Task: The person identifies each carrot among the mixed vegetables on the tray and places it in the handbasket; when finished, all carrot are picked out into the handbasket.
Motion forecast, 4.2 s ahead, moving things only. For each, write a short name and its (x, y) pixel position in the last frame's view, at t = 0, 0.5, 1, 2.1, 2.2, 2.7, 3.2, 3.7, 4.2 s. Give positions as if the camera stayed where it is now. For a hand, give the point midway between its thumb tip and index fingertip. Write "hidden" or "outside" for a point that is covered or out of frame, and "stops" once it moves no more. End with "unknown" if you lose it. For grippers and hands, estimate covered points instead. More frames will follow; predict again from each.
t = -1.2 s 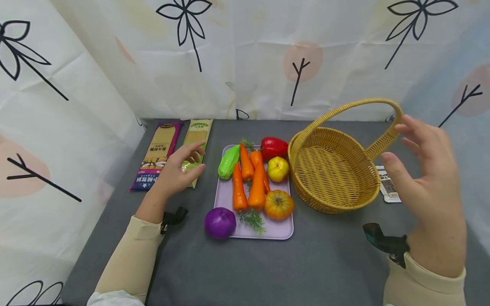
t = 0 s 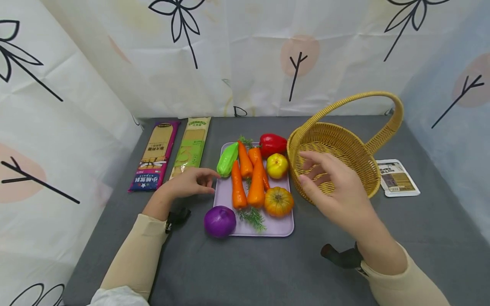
orange carrot with green leaves: (256, 185) (256, 185) (256, 185) (257, 182) (256, 181) (247, 177) (266, 159) (297, 151) (349, 143)
right hand: (300, 168) (278, 175) (262, 179) (253, 188) (253, 187) (256, 182) (280, 173) (321, 161) (377, 153)

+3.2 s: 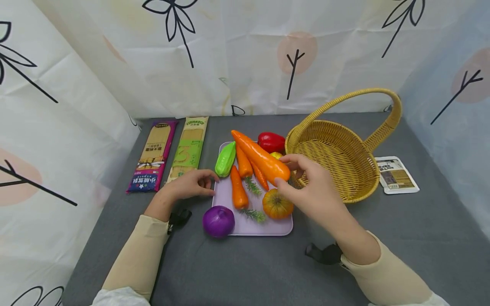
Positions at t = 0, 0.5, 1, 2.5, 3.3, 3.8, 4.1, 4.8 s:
orange carrot with green leaves: (263, 158) (294, 150) (346, 142) (333, 144) (320, 155) (312, 164) (309, 166) (306, 168)
right hand: (278, 172) (318, 160) (375, 152) (348, 146) (330, 157) (319, 167) (314, 174) (312, 171)

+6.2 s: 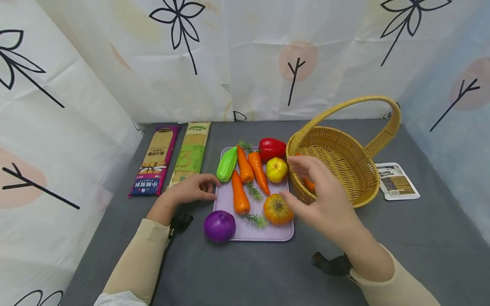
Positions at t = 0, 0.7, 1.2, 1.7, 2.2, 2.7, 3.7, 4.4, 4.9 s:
orange carrot with green leaves: (240, 194) (240, 194) (240, 194) (236, 197) (236, 192) (243, 189) (286, 153) (375, 126) (418, 128)
right hand: (285, 179) (240, 202) (237, 207) (239, 207) (247, 195) (254, 189) (320, 161) (432, 139) outside

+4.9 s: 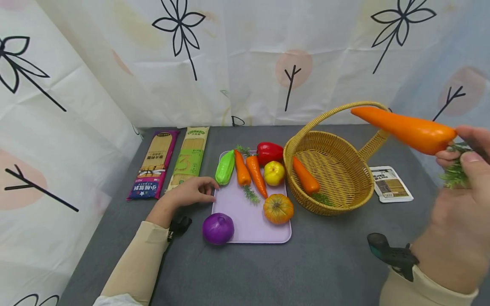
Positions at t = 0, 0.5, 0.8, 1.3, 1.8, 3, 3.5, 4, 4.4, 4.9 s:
orange carrot with green leaves: (407, 130) (384, 136) (358, 140) (324, 157) (322, 166) (310, 172) (316, 173) stops
right hand: (473, 141) (427, 135) (392, 136) (340, 147) (337, 153) (318, 178) (330, 161) (337, 150) (314, 158) (267, 174)

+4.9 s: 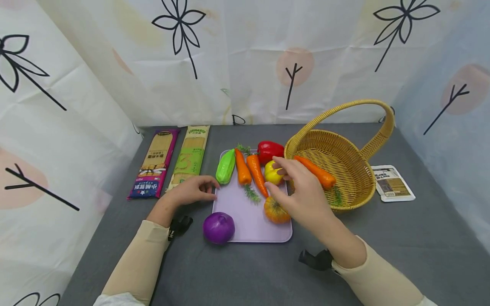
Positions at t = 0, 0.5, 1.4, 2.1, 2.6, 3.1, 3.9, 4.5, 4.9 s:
slender orange carrot with green leaves: (256, 174) (256, 174) (255, 172) (256, 171) (258, 169) (259, 165) (275, 149) (320, 133) (360, 125)
right hand: (268, 174) (255, 181) (253, 195) (252, 189) (260, 176) (265, 170) (299, 161) (355, 147) (397, 138)

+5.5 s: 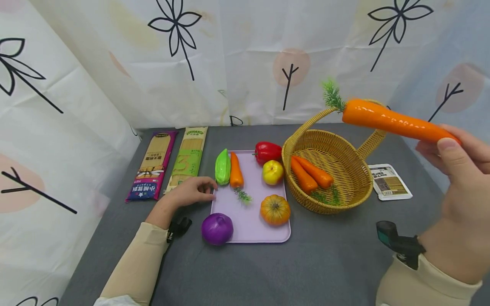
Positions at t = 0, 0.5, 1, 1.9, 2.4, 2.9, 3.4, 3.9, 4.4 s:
slender orange carrot with green leaves: (398, 123) (405, 131) (388, 131) (343, 136) (327, 146) (322, 150) (323, 157) (323, 166) (324, 169)
right hand: (448, 131) (453, 133) (431, 130) (371, 136) (348, 142) (340, 147) (339, 160) (336, 168) (339, 157)

